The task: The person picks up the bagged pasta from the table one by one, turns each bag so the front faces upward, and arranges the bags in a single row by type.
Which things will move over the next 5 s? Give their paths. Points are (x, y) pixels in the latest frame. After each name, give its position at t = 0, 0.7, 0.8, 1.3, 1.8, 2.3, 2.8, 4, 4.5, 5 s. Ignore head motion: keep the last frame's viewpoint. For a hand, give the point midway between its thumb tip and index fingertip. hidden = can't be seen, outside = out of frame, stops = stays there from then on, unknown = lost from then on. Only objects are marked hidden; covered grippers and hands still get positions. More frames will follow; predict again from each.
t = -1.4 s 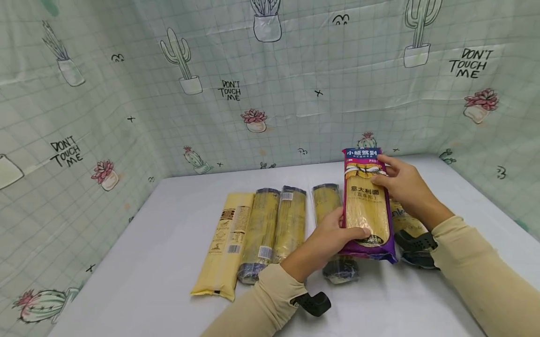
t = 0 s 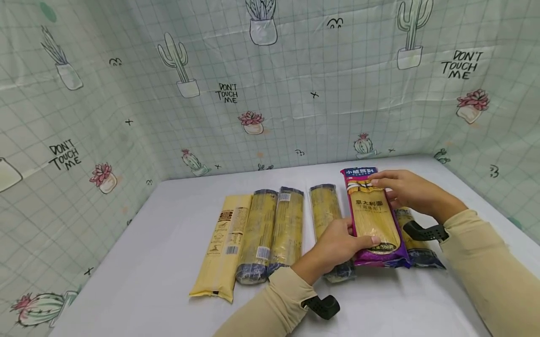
purple and pink spaghetti bag: (372, 215) (371, 219) (371, 220) (370, 223) (370, 224) (369, 222) (368, 221) (363, 224) stops
left hand: (376, 234) (374, 237) (374, 237) (372, 240) (370, 240) (365, 235) (364, 227) (376, 239) (364, 239) (356, 247)
right hand: (369, 180) (370, 184) (369, 186) (369, 190) (368, 190) (368, 188) (370, 186) (373, 183) (361, 186) (342, 194)

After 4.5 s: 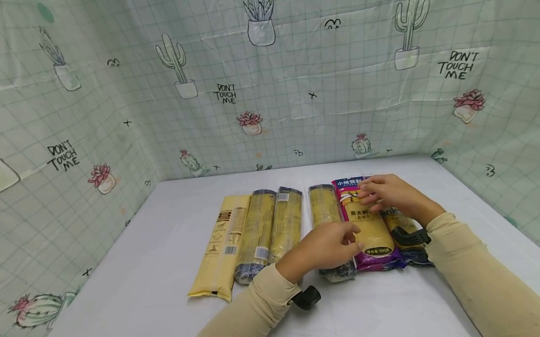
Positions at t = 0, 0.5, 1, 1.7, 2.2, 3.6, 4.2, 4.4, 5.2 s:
left hand: (362, 238) (354, 246) (339, 255) (338, 260) (340, 265) (340, 263) (334, 260) stops
right hand: (359, 185) (340, 194) (335, 196) (326, 193) (324, 191) (325, 193) (327, 194) stops

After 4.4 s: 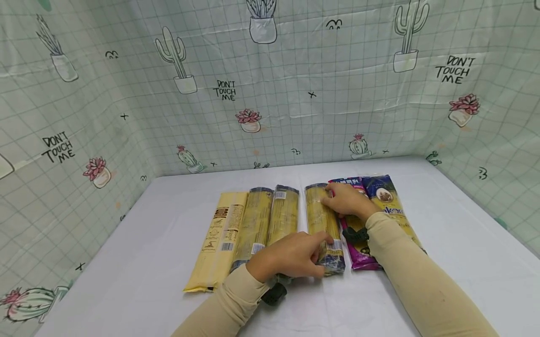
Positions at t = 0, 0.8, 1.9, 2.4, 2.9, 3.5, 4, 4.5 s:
left hand: (330, 256) (329, 256) (332, 254) (336, 249) (336, 249) (336, 247) (333, 245) (332, 240)

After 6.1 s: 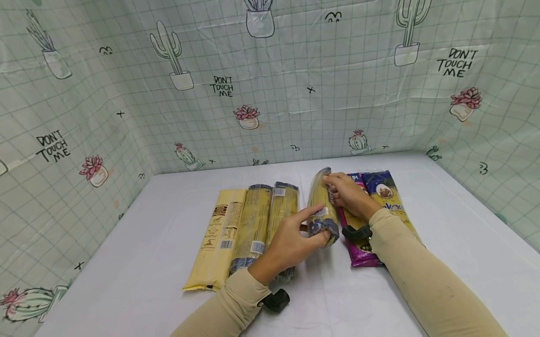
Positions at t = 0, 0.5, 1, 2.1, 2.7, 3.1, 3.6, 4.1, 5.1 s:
left hand: (327, 217) (325, 213) (323, 211) (321, 209) (328, 214) (330, 214) (328, 219) (324, 221) (313, 212)
right hand: (325, 179) (328, 175) (330, 175) (334, 171) (337, 170) (338, 170) (340, 169) (342, 166) (345, 163)

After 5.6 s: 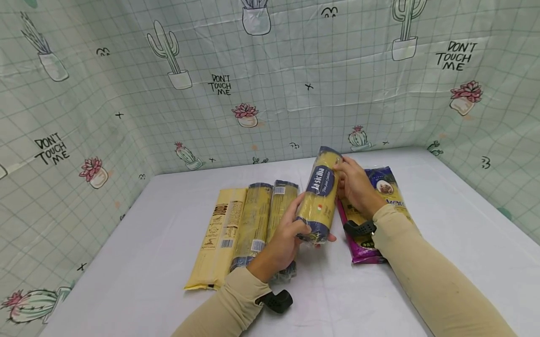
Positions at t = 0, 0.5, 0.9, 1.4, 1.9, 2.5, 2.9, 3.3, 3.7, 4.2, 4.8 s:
clear and navy La Sicilia spaghetti bag: (320, 194) (323, 194) (325, 195) (327, 199) (327, 200) (328, 202) (327, 204) (323, 206) (324, 208) (323, 211) (322, 214)
left hand: (310, 207) (314, 207) (316, 205) (325, 210) (326, 215) (330, 219) (329, 221) (329, 223) (330, 225) (330, 228) (325, 230)
right hand: (340, 159) (342, 156) (343, 154) (341, 156) (340, 158) (336, 160) (335, 161) (328, 169) (327, 170) (326, 176) (326, 179)

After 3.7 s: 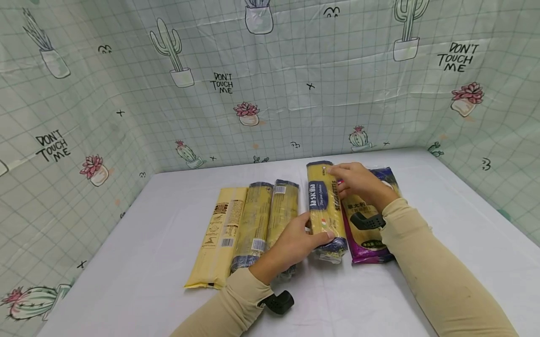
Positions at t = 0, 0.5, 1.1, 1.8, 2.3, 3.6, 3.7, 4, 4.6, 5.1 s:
left hand: (331, 225) (331, 228) (326, 229) (323, 224) (323, 224) (327, 229) (327, 228) (326, 231) (313, 222) (304, 229)
right hand: (328, 170) (327, 176) (327, 178) (327, 178) (329, 178) (331, 174) (331, 176) (330, 177) (322, 178) (312, 181)

